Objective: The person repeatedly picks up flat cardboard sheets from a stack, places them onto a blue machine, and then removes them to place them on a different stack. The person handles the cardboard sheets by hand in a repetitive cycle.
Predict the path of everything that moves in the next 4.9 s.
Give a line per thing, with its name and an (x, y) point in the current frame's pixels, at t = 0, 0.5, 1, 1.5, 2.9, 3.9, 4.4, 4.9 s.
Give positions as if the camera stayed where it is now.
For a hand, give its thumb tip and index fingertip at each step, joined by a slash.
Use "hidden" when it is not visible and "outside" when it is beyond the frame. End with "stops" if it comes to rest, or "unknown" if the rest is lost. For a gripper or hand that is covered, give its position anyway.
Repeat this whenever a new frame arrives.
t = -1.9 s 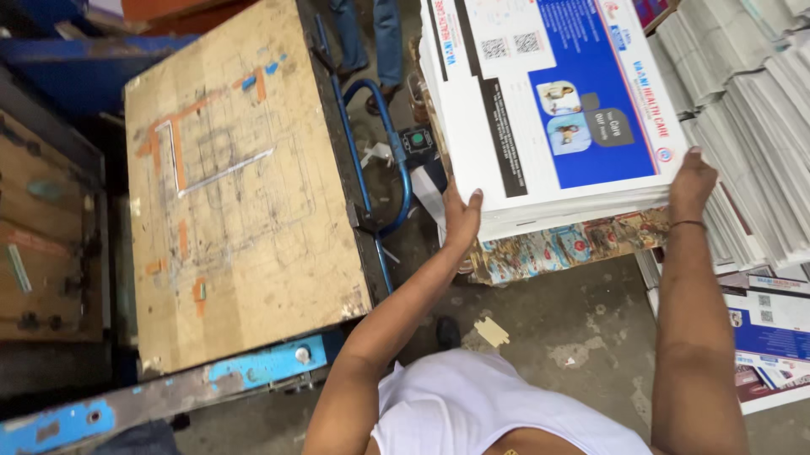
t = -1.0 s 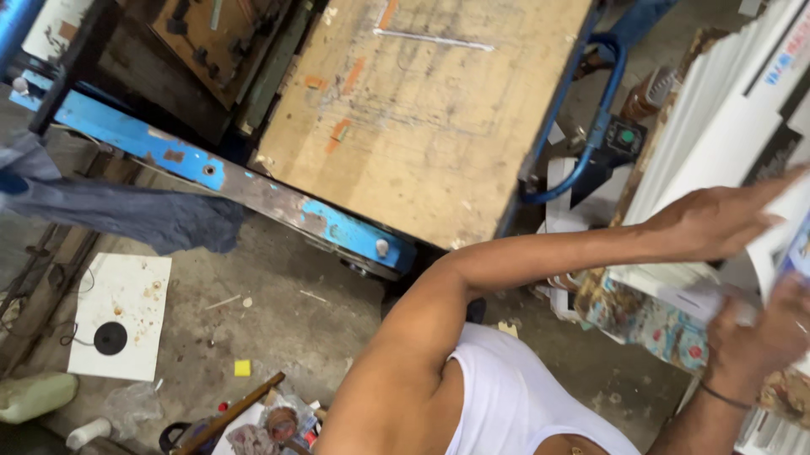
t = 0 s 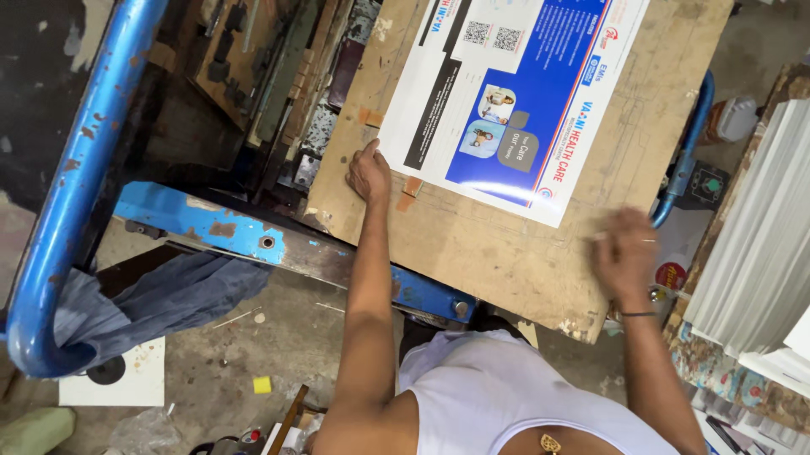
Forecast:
blue and white printed sheet: (513, 82) (529, 213) (529, 213) (529, 213) hidden hidden hidden hidden
blue and white printed sheet: (801, 335) (801, 335) (801, 335) (801, 335) outside (438, 56) hidden hidden
left hand: (377, 155)/(374, 143) (338, 283)/(336, 273) (419, 420)/(415, 413) (423, 370)/(421, 368) outside (320, 122)/(320, 118) (237, 237)/(226, 218) (727, 313)/(716, 276)
right hand: (599, 238)/(603, 222) (659, 185)/(725, 174) (675, 173)/(706, 172) (591, 379)/(593, 385) outside (566, 219)/(569, 199) outside unknown

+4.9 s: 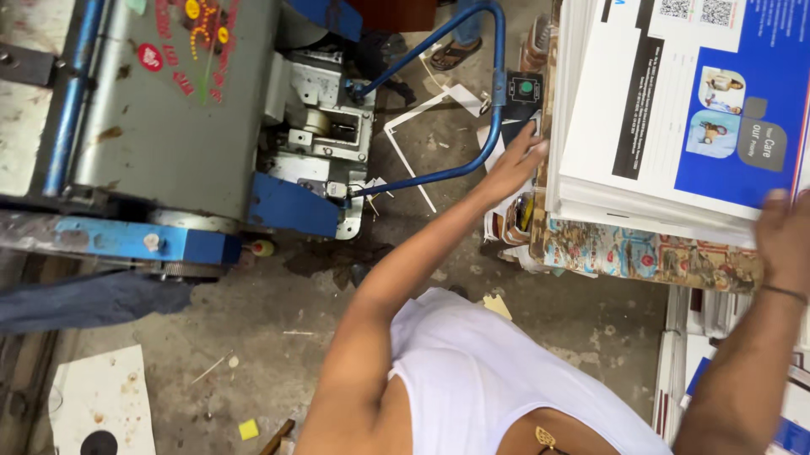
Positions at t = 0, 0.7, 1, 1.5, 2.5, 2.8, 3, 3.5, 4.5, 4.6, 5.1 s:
blue and white printed sheet: (625, 62) (551, 71) (361, 3) outside outside outside outside outside outside outside hidden
blue and white printed sheet: hidden hidden (504, 94) (504, 94) (714, 63) (731, 50) (673, 113) (319, 3) hidden hidden hidden
blue and white printed sheet: hidden hidden hidden hidden hidden outside outside outside (734, 34) (742, 35) (754, 43)
left hand: (543, 152)/(534, 125) (433, 133)/(448, 93) (282, 108)/(280, 91) (180, 126)/(182, 128) (598, 127)/(565, 100) (648, 103)/(648, 43) (604, 120)/(621, 62) (275, 109)/(275, 99) (231, 178)/(224, 155) (231, 178)/(224, 155) (590, 149)/(561, 113)

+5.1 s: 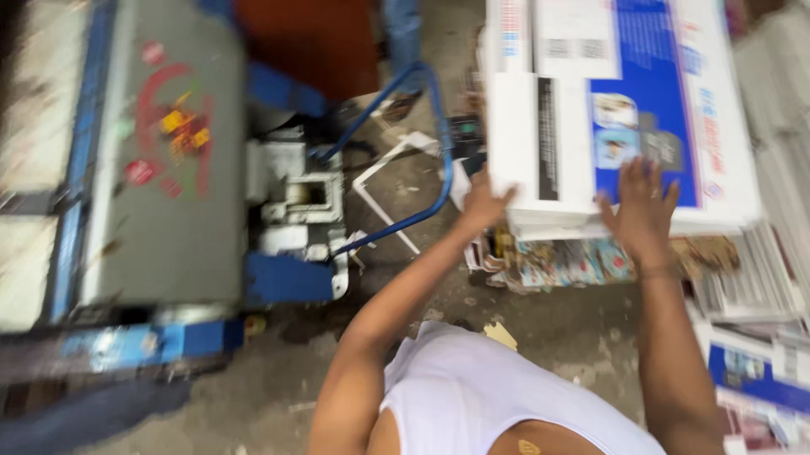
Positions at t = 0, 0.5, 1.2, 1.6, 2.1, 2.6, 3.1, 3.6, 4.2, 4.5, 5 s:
blue and white printed sheet: (614, 95) (472, 128) (213, 104) hidden hidden hidden hidden hidden hidden hidden hidden
blue and white printed sheet: hidden hidden (482, 174) (482, 174) (601, 79) (637, 86) (340, 56) (274, 103) hidden hidden hidden
blue and white printed sheet: hidden hidden hidden hidden hidden (521, 96) (521, 96) (521, 96) (639, 56) (639, 66) (655, 71)
left hand: (516, 189)/(486, 159) (402, 171)/(406, 142) (181, 202)/(182, 196) outside (374, 197)/(380, 172) (584, 145)/(572, 98) (304, 154)/(302, 135) (194, 190)/(193, 187) (133, 249)/(130, 243) (436, 181)/(444, 164) (605, 120)/(594, 66)
right hand: (598, 192)/(628, 156) (558, 222)/(591, 181) (349, 169)/(334, 157) unknown

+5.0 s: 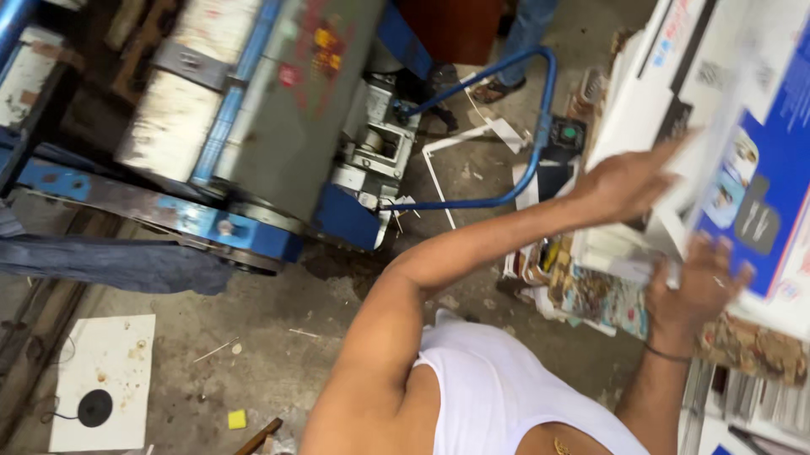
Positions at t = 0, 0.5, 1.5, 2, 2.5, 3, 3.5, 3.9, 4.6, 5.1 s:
blue and white printed sheet: (747, 152) (442, 32) hidden hidden hidden hidden hidden hidden hidden hidden
blue and white printed sheet: (652, 82) (652, 82) (652, 82) (743, 161) (752, 202) (442, 43) (345, 45) hidden hidden (241, 86)
blue and white printed sheet: hidden hidden hidden hidden (585, 153) (585, 153) (585, 153) (585, 153) (789, 157) (692, 167)
left hand: (668, 183)/(679, 121) (355, 121)/(357, 100) (97, 178)/(90, 172) (557, 208)/(560, 176) (667, 192)/(691, 131) (340, 124)/(341, 108) (252, 119)/(253, 116) (115, 184)/(107, 173) (618, 198)/(597, 160) (619, 164)/(637, 114)
right hand: (659, 260)/(695, 245) (520, 179)/(524, 156) (460, 254)/(460, 247) (764, 271)/(798, 260) (688, 268)/(730, 253) (502, 181)/(490, 153) (442, 161)/(442, 150) (481, 244)/(481, 240) (660, 253)/(706, 224) (683, 250)/(729, 235)

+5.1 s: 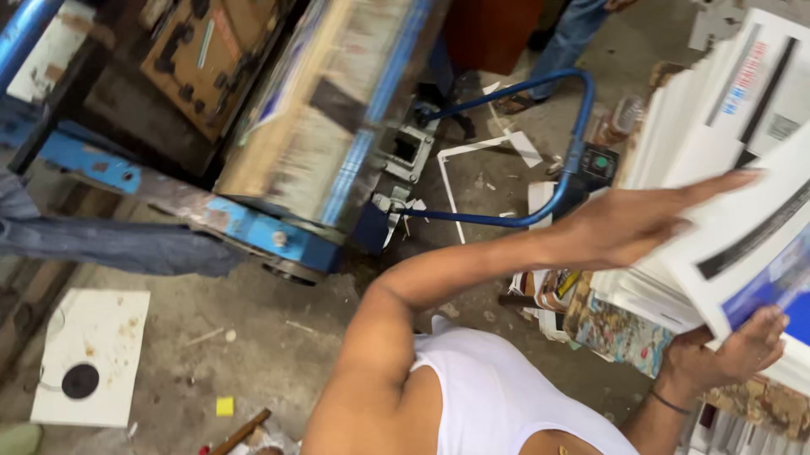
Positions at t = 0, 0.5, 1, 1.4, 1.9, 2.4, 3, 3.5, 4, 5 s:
blue and white printed sheet: (747, 240) (454, 50) (352, 40) (352, 40) (352, 40) (352, 40) hidden hidden hidden hidden
blue and white printed sheet: (747, 101) (747, 101) (747, 101) (747, 101) outside (799, 304) (452, 54) (360, 48) stops
blue and white printed sheet: hidden hidden hidden hidden hidden (804, 156) (804, 156) (804, 156) outside outside
left hand: (666, 222)/(699, 177) (342, 113)/(343, 101) (240, 95)/(235, 92) (283, 188)/(283, 171) (719, 270)/(689, 227) (718, 264)/(760, 215) (343, 124)/(343, 113) (236, 107)/(237, 101) (468, 210)/(473, 192) (723, 255)/(759, 207)
right hand: (712, 315)/(764, 307) (487, 176)/(471, 144) (503, 193)/(504, 194) (517, 315)/(511, 301) unknown

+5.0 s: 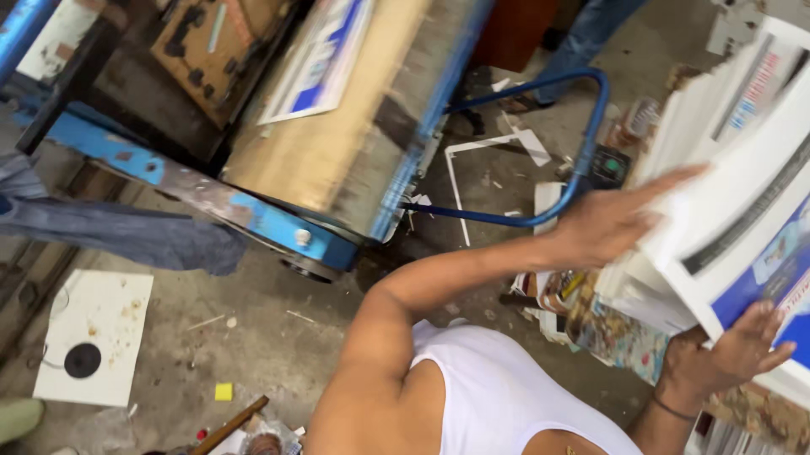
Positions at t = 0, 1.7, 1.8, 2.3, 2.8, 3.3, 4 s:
blue and white printed sheet: (753, 95) hidden outside outside (500, 72) (387, 40) hidden
blue and white printed sheet: hidden hidden hidden (684, 210) (684, 210) (684, 210) outside
left hand: (640, 223)/(669, 174) (568, 245)/(583, 234) (643, 268)/(645, 234) (783, 299)/outside (372, 122)/(370, 110) (275, 94)/(275, 91) (476, 203)/(494, 193)

